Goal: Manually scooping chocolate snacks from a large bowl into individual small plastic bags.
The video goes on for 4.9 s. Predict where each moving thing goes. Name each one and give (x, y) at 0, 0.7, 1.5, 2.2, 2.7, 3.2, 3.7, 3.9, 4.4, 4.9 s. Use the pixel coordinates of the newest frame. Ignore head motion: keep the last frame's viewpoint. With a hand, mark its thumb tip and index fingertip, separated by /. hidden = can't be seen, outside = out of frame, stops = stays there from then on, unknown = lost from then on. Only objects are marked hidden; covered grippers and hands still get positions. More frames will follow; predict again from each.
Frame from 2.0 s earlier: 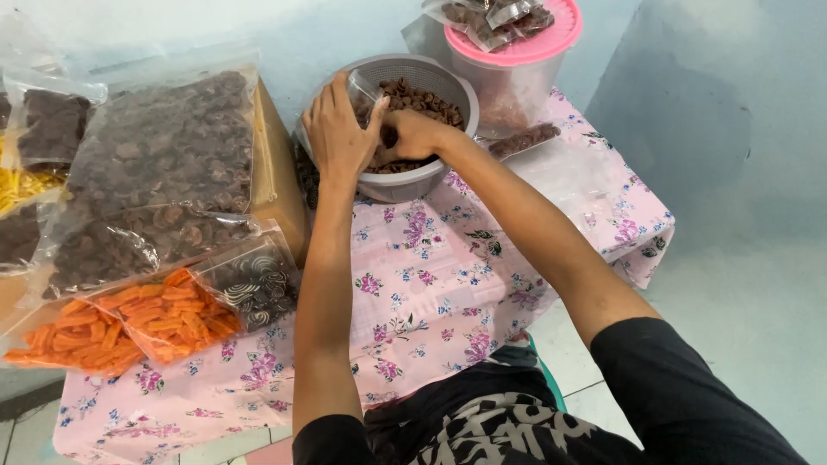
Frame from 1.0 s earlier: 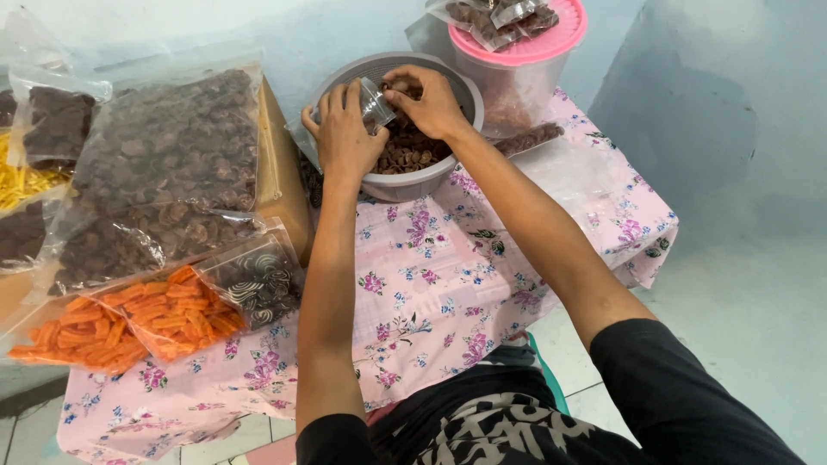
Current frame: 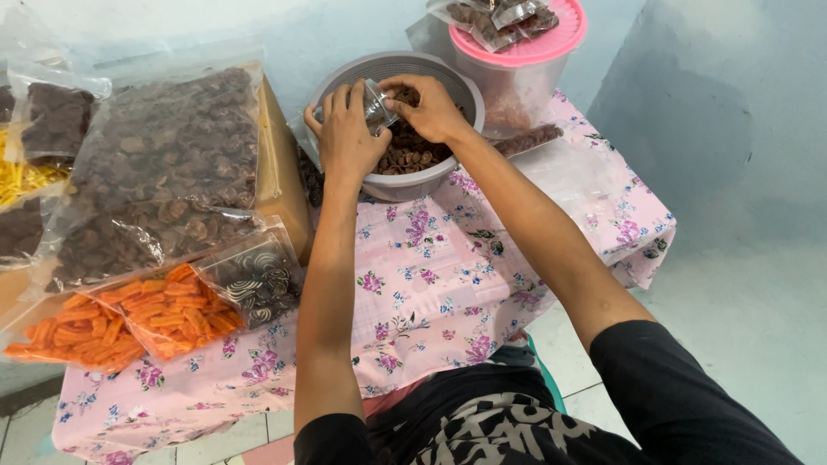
small clear plastic zip bag: (372, 108) (374, 108) (375, 108) (359, 92) (373, 95) (374, 97) (378, 104) (377, 104) (379, 104) (372, 97)
left hand: (384, 128)/(365, 85) (386, 128)/(366, 85) (387, 125)/(370, 82) (380, 94)/(341, 65) (383, 106)/(367, 61) (388, 111)/(362, 66) (390, 118)/(370, 75) (390, 117)/(370, 75) (390, 118)/(372, 75) (396, 107)/(350, 52)
right hand: (385, 102)/(375, 89) (383, 99)/(381, 93) (381, 95)/(385, 88) (381, 111)/(398, 116) (389, 138)/(400, 126) (390, 121)/(390, 116) (385, 91)/(390, 73) (383, 89)/(391, 83) (396, 96)/(386, 88) (382, 146)/(390, 138)

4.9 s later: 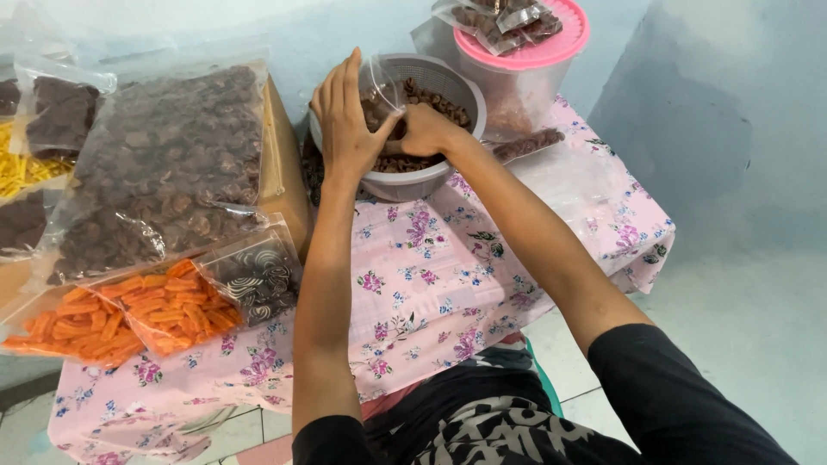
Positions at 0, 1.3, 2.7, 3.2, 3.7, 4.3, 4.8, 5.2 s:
left hand: (401, 108)/(357, 53) (392, 125)/(379, 69) (402, 126)/(374, 73) stops
right hand: (386, 147)/(394, 139) (386, 158)/(383, 138) (406, 84)/(403, 80) (407, 82)/(413, 75) (391, 72)/(395, 61) (394, 74)/(394, 57) (396, 73)/(397, 60) (394, 76)/(395, 75)

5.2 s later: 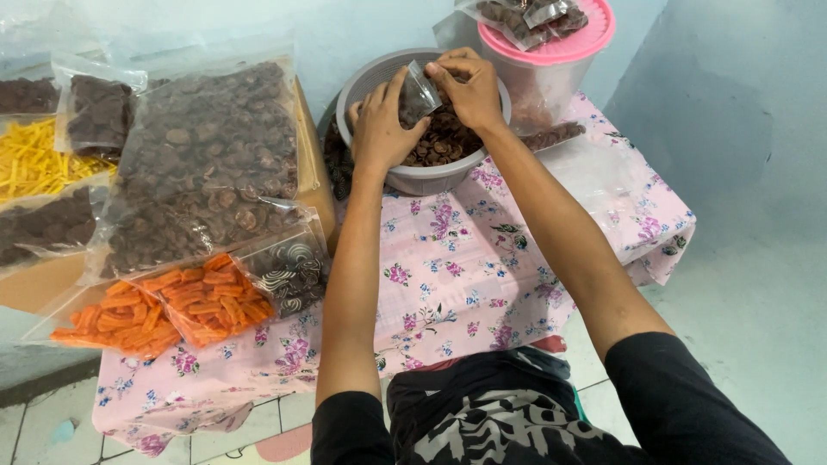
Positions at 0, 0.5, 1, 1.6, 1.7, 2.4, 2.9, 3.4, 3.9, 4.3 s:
left hand: (429, 119)/(406, 68) (431, 120)/(406, 69) (418, 102)/(387, 54) (423, 105)/(393, 59) (423, 106)/(394, 58) (425, 108)/(398, 58) stops
right hand: (427, 68)/(427, 66) (431, 73)/(435, 50) (415, 124)/(417, 112) (423, 132)/(425, 129) (421, 128)/(426, 127) (425, 112)/(427, 115) (445, 54)/(442, 43) (434, 57)/(434, 44) (429, 63)/(428, 62) (429, 63)/(428, 63)

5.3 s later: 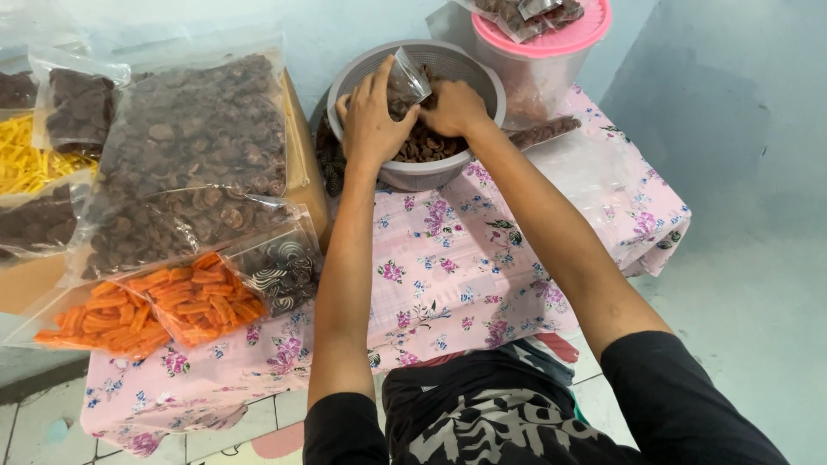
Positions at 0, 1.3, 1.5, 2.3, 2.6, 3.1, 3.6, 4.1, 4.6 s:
right hand: (415, 110)/(426, 91) (401, 147)/(402, 112) (401, 145)/(402, 120) (412, 127)/(416, 123) (422, 97)/(418, 99) (408, 140)/(410, 123) (417, 106)/(424, 110) (437, 54)/(437, 49) (424, 61)/(422, 52)

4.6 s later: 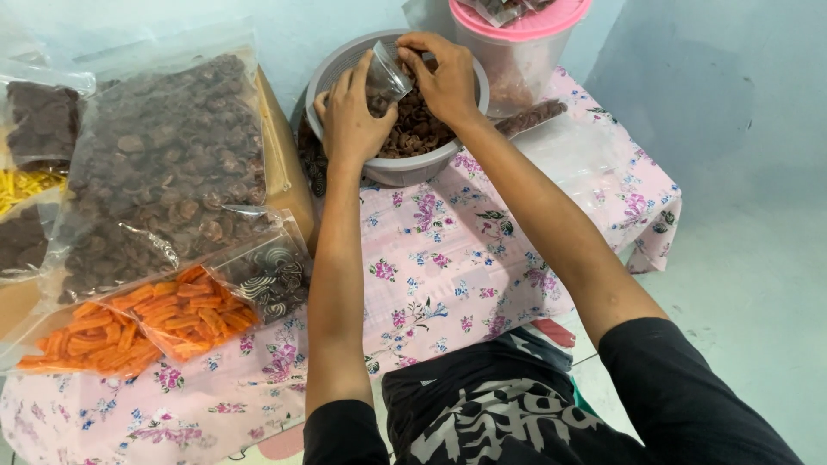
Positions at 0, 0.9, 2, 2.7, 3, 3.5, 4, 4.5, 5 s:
small clear plastic zip bag: (385, 80) (387, 82) (360, 72) (368, 76) (369, 76) (373, 76) (387, 86) stops
left hand: (396, 104)/(369, 52) (396, 108)/(374, 55) (381, 77)/(331, 40) (388, 92)/(342, 47) (388, 92)/(342, 48) (391, 94)/(356, 48) (400, 109)/(374, 60) stops
right hand: (399, 51)/(397, 42) (419, 58)/(398, 45) (389, 138)/(391, 119) (395, 147)/(394, 132) (397, 146)/(392, 137) (392, 74)/(392, 78) (400, 46)/(398, 47) (401, 47)/(395, 37) (406, 41)/(403, 36)

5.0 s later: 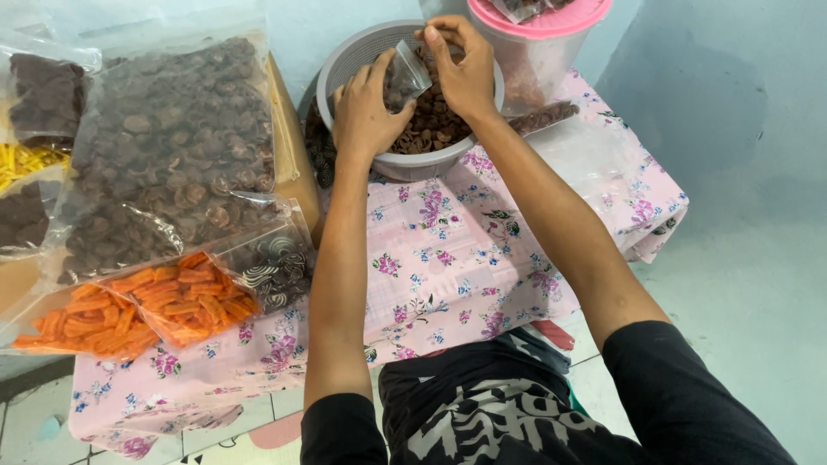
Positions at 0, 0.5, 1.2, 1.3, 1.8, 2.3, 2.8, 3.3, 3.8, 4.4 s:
left hand: (415, 102)/(393, 51) (414, 96)/(385, 44) stops
right hand: (428, 31)/(423, 26) (419, 89)/(422, 87) (393, 134)/(383, 107) (399, 126)/(389, 108) (411, 58)/(408, 49) (415, 50)/(407, 22) (417, 50)/(408, 29) (419, 41)/(409, 37) (417, 44)/(411, 43) (415, 45)/(420, 43)

